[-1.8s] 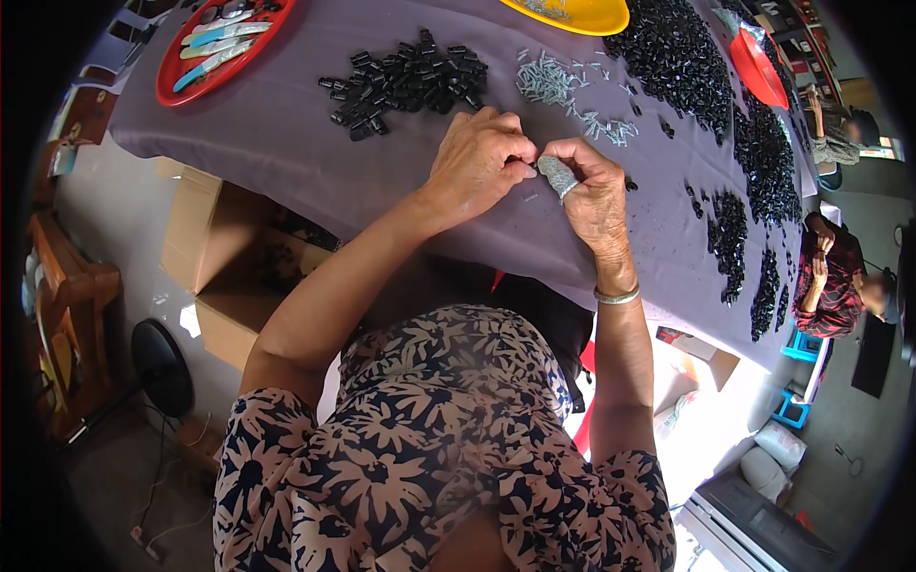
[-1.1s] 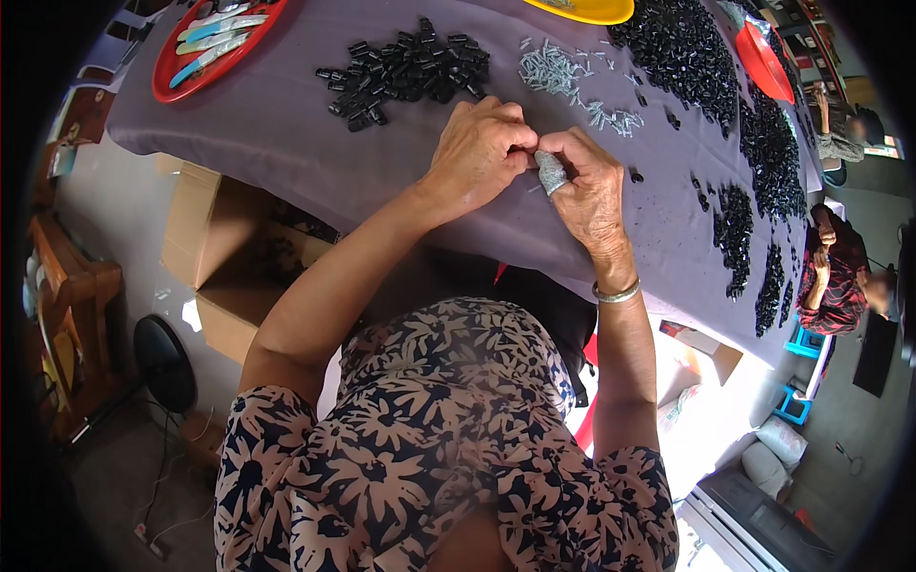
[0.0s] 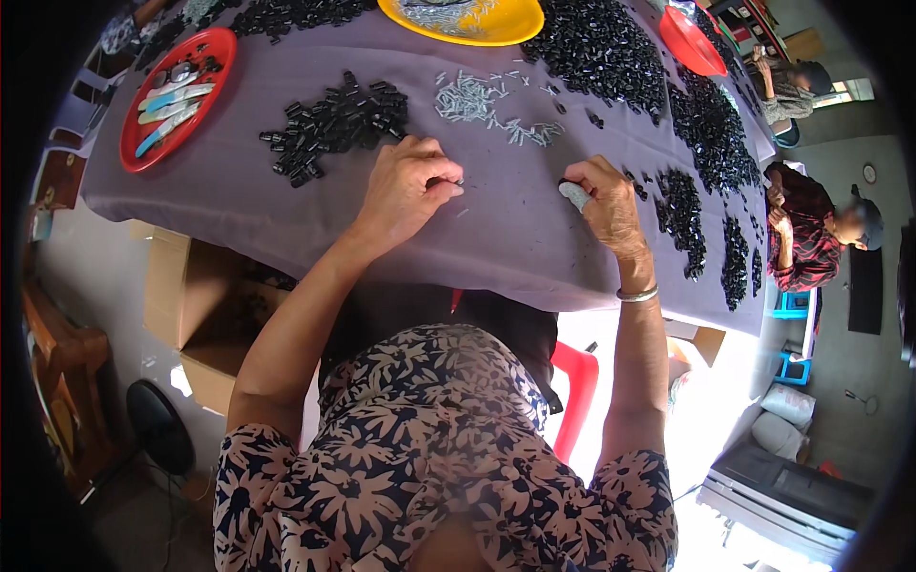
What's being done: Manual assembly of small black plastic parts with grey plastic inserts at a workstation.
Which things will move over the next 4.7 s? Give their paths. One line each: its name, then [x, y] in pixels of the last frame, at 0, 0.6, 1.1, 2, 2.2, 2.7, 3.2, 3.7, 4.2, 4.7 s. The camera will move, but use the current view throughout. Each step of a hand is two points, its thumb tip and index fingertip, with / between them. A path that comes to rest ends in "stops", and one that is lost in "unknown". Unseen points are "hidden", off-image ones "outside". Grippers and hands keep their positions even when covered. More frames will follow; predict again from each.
small black plastic shell: [459, 184] [466, 182] [465, 182] [461, 181] [457, 179] [420, 159] [383, 140] hidden hidden hidden
small black plastic cap: [563, 183] [485, 171] [467, 179] [463, 180] hidden hidden hidden hidden hidden hidden
left hand: [453, 188]/[452, 180] [462, 191]/[461, 182] [462, 190]/[459, 182] [460, 192]/[457, 182] [463, 197]/[462, 181] [455, 201]/[454, 194] [387, 147]/[386, 129] [425, 174]/[437, 160] [430, 175]/[439, 167] [437, 179]/[441, 170]
right hand: [566, 185]/[569, 175] [499, 178]/[491, 161] [506, 183]/[474, 164] [468, 177]/[470, 172] [464, 180]/[470, 174] [456, 200]/[470, 198] [541, 196]/[536, 189] [628, 153]/[633, 145] [601, 131]/[607, 123] [565, 108]/[561, 90]

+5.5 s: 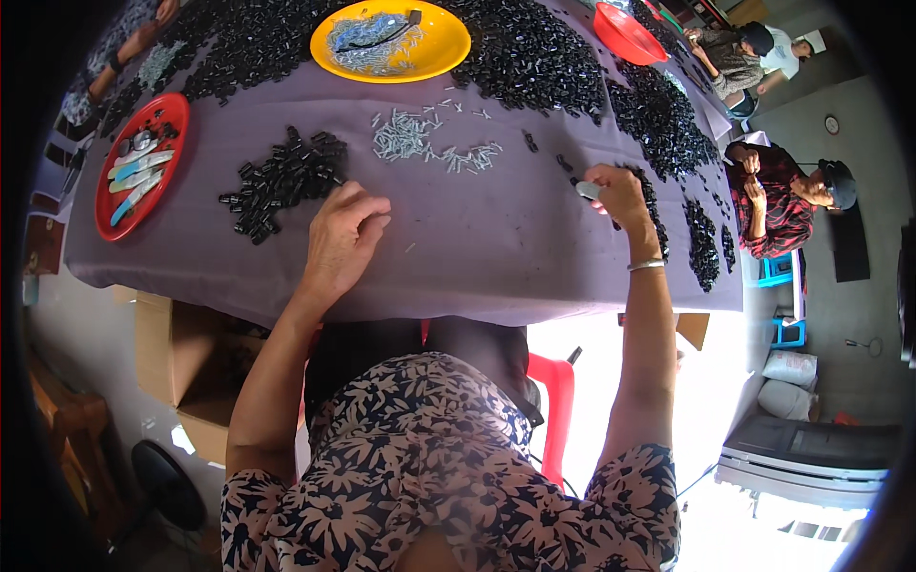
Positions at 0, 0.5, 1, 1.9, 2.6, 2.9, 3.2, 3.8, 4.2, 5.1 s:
grey plastic pin: [409, 247] [409, 247] [409, 247] [409, 247] [409, 247] [409, 247] [409, 247] [409, 247] [407, 251] [403, 201]
small black plastic shell: hidden hidden hidden hidden hidden hidden [454, 164] [391, 202] [380, 193] [402, 200]
left hand: [380, 220]/[383, 208] [380, 217]/[383, 209] [383, 215]/[385, 207] [384, 215]/[385, 206] [384, 215]/[387, 207] [385, 218]/[387, 211] [394, 211]/[391, 192] [389, 213]/[395, 197] [383, 202]/[384, 192] [397, 209]/[403, 194]
right hand: [584, 186]/[581, 179] [588, 151]/[577, 139] [555, 148]/[557, 142] [515, 196]/[511, 187] [544, 129]/[534, 122] [531, 128]/[530, 123] [461, 171]/[458, 160] [395, 207]/[396, 202] [421, 244]/[413, 231] [414, 192]/[415, 184]

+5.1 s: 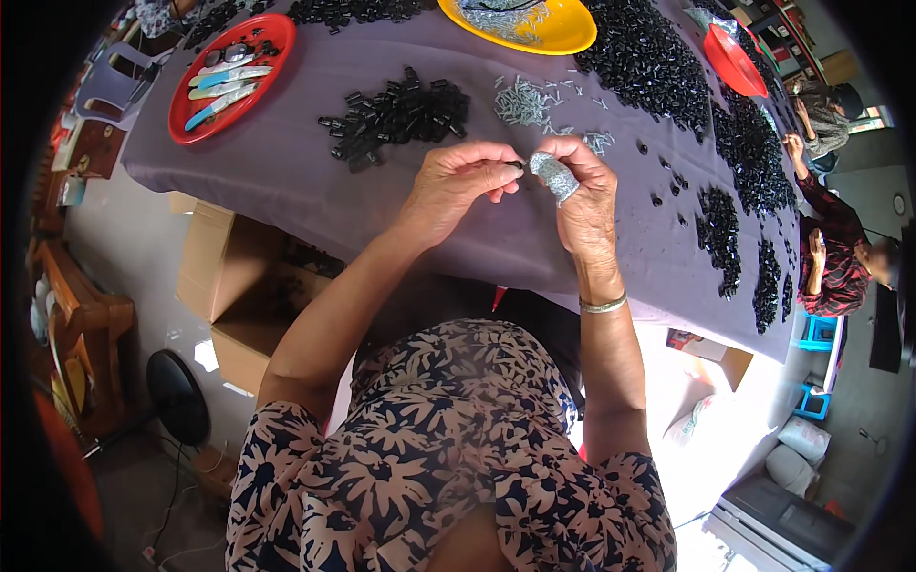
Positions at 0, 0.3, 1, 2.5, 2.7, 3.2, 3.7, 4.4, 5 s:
small black plastic shell: [517, 164] [518, 170] [516, 171] hidden hidden hidden [528, 207] [528, 207] hidden
small black plastic cap: hidden hidden hidden hidden hidden hidden [571, 188] [535, 204] hidden
left hand: [512, 172]/[518, 159] [512, 174]/[519, 162] [514, 179]/[518, 168] [518, 216]/[525, 204] [515, 213]/[521, 201] [523, 219]/[526, 207] [526, 215]/[525, 203] [526, 215]/[519, 204] [523, 220]/[518, 208]
right hand: [534, 159]/[536, 152] [530, 163]/[531, 159] [523, 166]/[528, 164] [683, 160]/[682, 149] [677, 161]/[671, 147] [655, 152]/[658, 151] [577, 191]/[573, 178] [541, 208]/[539, 196] [539, 212]/[535, 199]

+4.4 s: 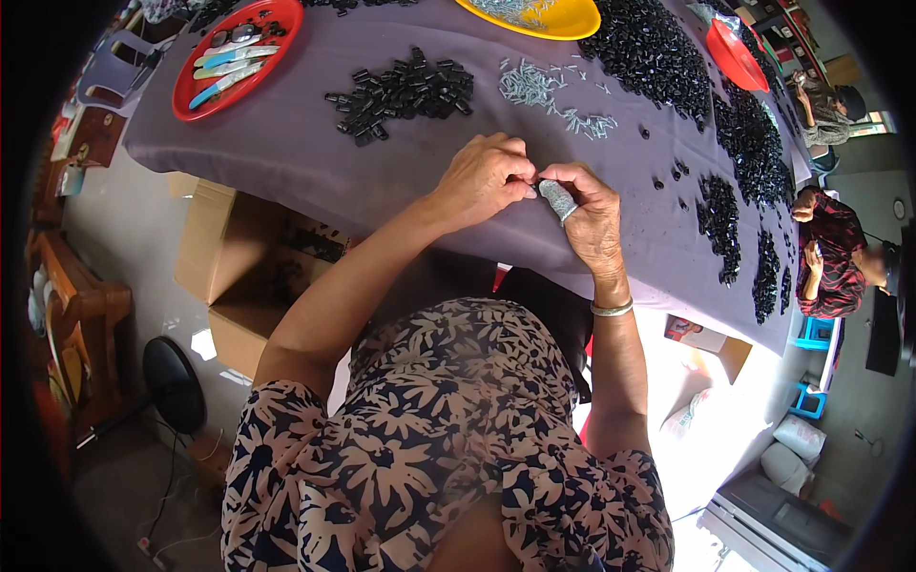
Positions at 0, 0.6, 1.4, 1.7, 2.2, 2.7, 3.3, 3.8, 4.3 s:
small black plastic shell: [531, 186] hidden hidden hidden hidden [449, 116] hidden hidden hidden
handful of black plastic parts: hidden hidden hidden hidden hidden hidden [661, 97] [635, 87] [659, 133]
left hand: [529, 194]/[522, 182] [527, 199]/[522, 187] [532, 202]/[542, 161] [532, 194]/[542, 147] [520, 201]/[537, 166] [460, 126]/[460, 107] [500, 171]/[503, 162] stops
right hand: [544, 187]/[543, 175] [542, 190]/[539, 177] [531, 191]/[537, 191] [528, 179]/[533, 179] [513, 201]/[520, 199] [624, 190]/[632, 183] [694, 146]/[691, 127] [610, 82]/[620, 74] [656, 157]/[666, 140]

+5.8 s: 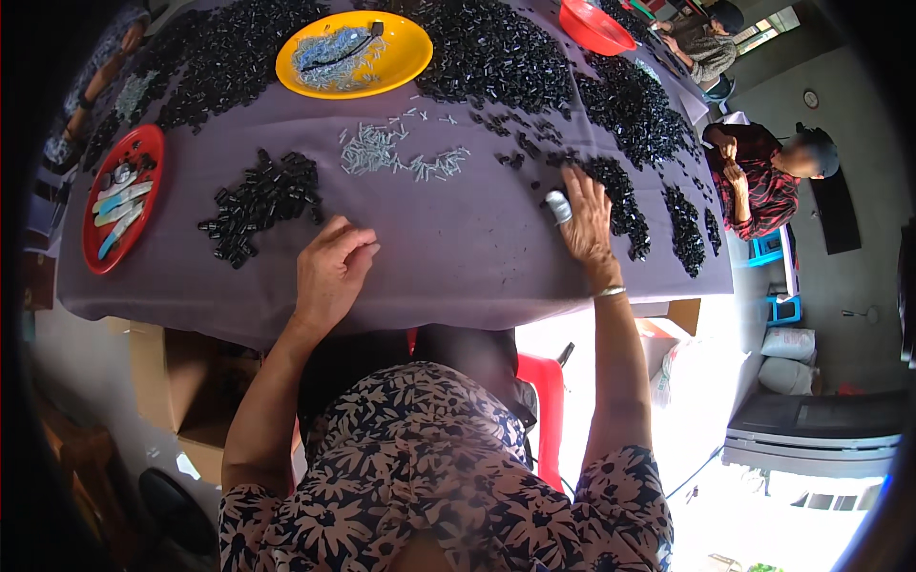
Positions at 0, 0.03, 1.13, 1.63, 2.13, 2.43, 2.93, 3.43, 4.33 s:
left hand: [373, 246]/[370, 237] [372, 246]/[369, 237] [368, 248]/[366, 237] [369, 249]/[366, 238] [371, 248]/[368, 239] [371, 247]/[368, 237] [370, 244]/[367, 235] [370, 249]/[367, 242] [398, 268]/[397, 248]
right hand: [543, 194]/[568, 163] [536, 196]/[560, 163] [495, 184]/[521, 157] [525, 183]/[551, 153] [528, 199]/[553, 167] [573, 178]/[583, 163] [596, 151]/[588, 134] [564, 177]/[557, 172] [413, 262]/[401, 249]

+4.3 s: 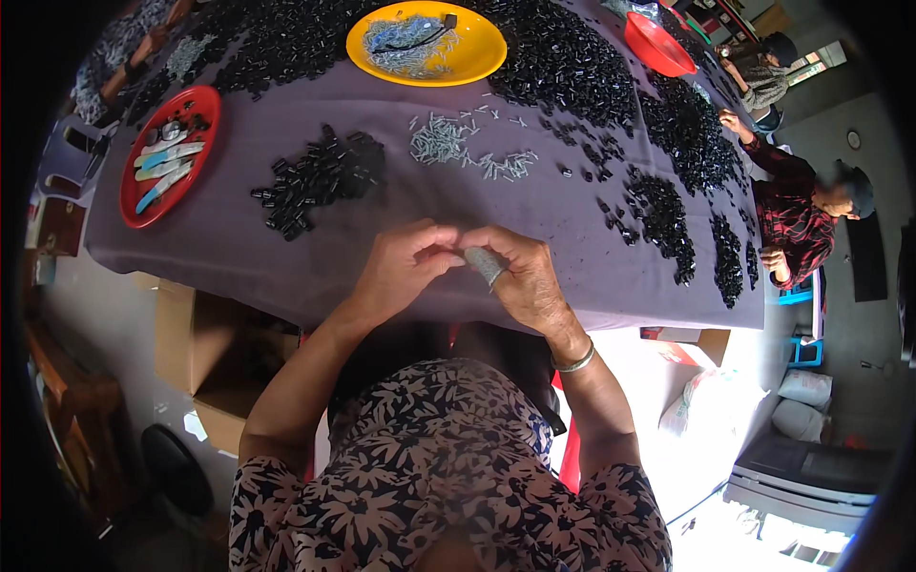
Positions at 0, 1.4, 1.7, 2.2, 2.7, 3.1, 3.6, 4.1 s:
grey plastic pin: hidden hidden [485, 231] [470, 248] hidden hidden hidden hidden
right hand: [473, 257]/[463, 242] [556, 142]/[556, 137] [488, 231]/[489, 222] [476, 244]/[476, 236] [472, 249]/[469, 239] [480, 242]/[480, 230] [574, 188]/[565, 169] [553, 206]/[545, 198]

